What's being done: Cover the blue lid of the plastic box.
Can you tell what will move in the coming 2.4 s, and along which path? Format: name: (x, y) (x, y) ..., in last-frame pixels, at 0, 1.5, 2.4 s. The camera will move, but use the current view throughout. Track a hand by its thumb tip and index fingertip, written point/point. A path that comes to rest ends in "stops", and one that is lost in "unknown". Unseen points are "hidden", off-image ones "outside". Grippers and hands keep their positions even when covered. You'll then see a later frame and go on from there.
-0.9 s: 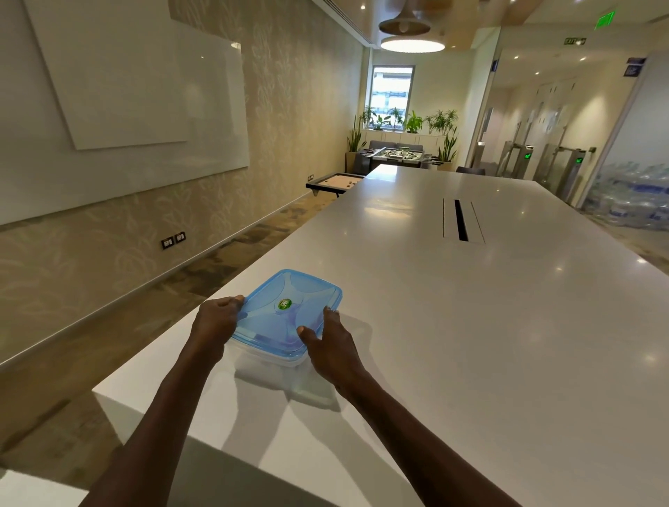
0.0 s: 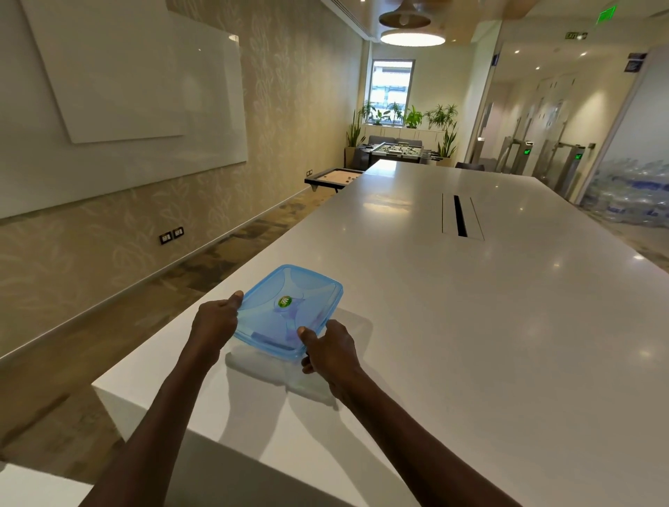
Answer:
left hand: (242, 291)/(243, 311) (284, 265)/(275, 271) (281, 264)/(269, 275)

